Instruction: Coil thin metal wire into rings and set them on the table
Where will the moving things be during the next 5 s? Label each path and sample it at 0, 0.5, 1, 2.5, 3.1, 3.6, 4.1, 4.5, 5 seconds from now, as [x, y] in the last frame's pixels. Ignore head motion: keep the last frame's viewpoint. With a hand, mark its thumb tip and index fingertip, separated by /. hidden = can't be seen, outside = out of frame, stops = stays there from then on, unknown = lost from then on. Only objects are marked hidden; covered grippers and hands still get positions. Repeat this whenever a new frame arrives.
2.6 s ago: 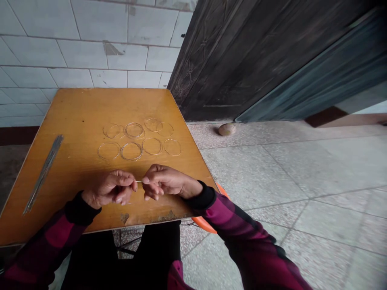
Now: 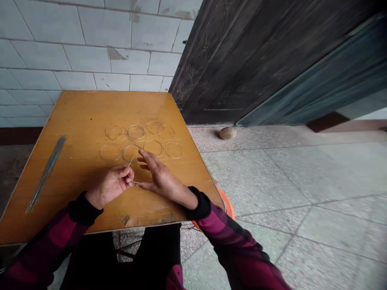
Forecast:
thin metal wire: [140, 169] [139, 169] [139, 175] [141, 171] [136, 165] [139, 164] [137, 171] [137, 175] [137, 177]
left hand: [130, 169]/[127, 174] [128, 168]/[126, 174] [127, 172]/[124, 177] [130, 170]/[128, 177] [126, 165]/[123, 169] [128, 166]/[129, 166] [128, 167]/[129, 169] stops
right hand: [135, 185]/[139, 149] [134, 187]/[136, 152] [143, 205]/[143, 148] [136, 196]/[147, 147] [150, 170]/[143, 150] [149, 157]/[145, 159] [143, 164]/[139, 167] [141, 168]/[138, 171] [139, 170]/[140, 174]

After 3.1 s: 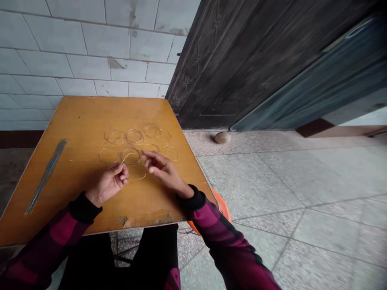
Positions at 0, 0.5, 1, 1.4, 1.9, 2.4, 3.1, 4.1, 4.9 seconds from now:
thin metal wire: [134, 166] [137, 165] [135, 172] [135, 176] [135, 178] [138, 179] [139, 172] stops
left hand: [125, 166]/[122, 170] [127, 167]/[127, 168] [126, 168]/[127, 171] [127, 165]/[127, 172] [128, 168]/[128, 174] [129, 174]/[130, 176] [131, 171]/[130, 173] [131, 172]/[129, 172] [134, 175]/[134, 178]
right hand: [147, 171]/[141, 152] [147, 159]/[143, 161] [141, 165]/[137, 168] [139, 169]/[136, 173] [137, 171]/[138, 176] [137, 172]/[140, 180] [139, 200]/[140, 151] [132, 190]/[137, 152] [135, 195]/[134, 157]

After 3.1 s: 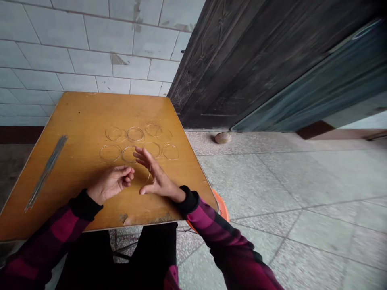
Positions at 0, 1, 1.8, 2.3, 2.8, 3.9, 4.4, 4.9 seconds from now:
thin metal wire: [140, 171] [139, 170] [141, 173] [142, 170] [139, 171] [138, 164] [140, 163] [135, 166]
right hand: [140, 198]/[142, 149] [133, 188]/[139, 151] [137, 194]/[135, 155] [138, 190]/[139, 152] [137, 191]/[138, 154] [146, 161]/[144, 161] [149, 156]/[148, 156] [144, 162]/[142, 164]

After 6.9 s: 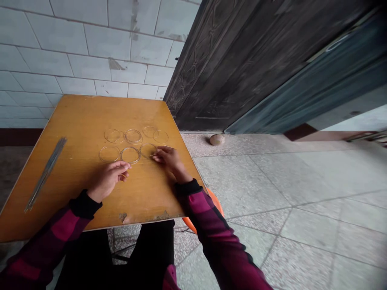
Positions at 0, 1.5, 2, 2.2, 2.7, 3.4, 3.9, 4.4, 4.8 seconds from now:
thin metal wire: hidden hidden hidden hidden [50, 167] [134, 165] [134, 163] [145, 179] [140, 188]
right hand: [154, 149]/[156, 148] [160, 150]/[157, 152] [158, 152]/[155, 153] [158, 153]/[155, 154] [158, 153]/[155, 154] [143, 179]/[136, 174] [158, 174]/[153, 170] [177, 156]/[170, 173] [164, 165]/[163, 183]

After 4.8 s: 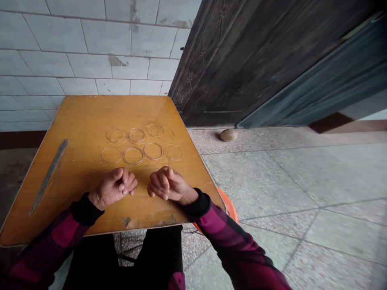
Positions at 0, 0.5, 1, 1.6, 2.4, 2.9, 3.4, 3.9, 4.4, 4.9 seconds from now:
thin metal wire: [142, 193] [142, 189] [144, 196] [143, 194] [143, 177] [143, 177] [141, 172] [145, 178] [145, 175] [144, 172]
left hand: [124, 170]/[123, 183] [135, 178]/[135, 185] [138, 191]/[140, 199] [139, 190]/[139, 191] [135, 174]/[135, 178] [136, 172]/[135, 175] [130, 168]/[128, 171] [134, 171]/[131, 173] [133, 173]/[131, 174] [132, 169]/[130, 171]
right hand: [169, 169]/[167, 188] [148, 182]/[149, 190] [145, 194]/[145, 199] [143, 182]/[144, 188] [133, 193]/[136, 160] [134, 189]/[138, 161] [137, 193]/[144, 151] [140, 195]/[141, 155] [144, 193]/[143, 154] [142, 190]/[153, 146]

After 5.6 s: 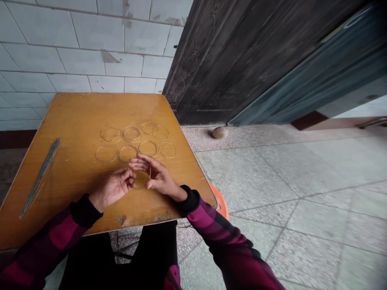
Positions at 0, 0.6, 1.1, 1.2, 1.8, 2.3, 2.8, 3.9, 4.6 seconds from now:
thin metal wire: [140, 176] [140, 175] [140, 185] [140, 185] [140, 177] [140, 176] [139, 175] [135, 172] [133, 172]
left hand: [131, 172]/[129, 173] [129, 173]/[127, 174] [134, 179]/[133, 181] [134, 179]/[133, 182] [127, 173]/[132, 178] [128, 172]/[134, 178] [126, 169]/[134, 177] [122, 161]/[138, 165] [122, 158]/[132, 165]
right hand: [147, 191]/[137, 153] [145, 193]/[139, 155] [137, 177]/[130, 176] [137, 177]/[132, 178] [143, 167]/[139, 170] [144, 166]/[140, 168] [142, 167]/[139, 167] [141, 166]/[141, 170] [135, 168]/[136, 173]

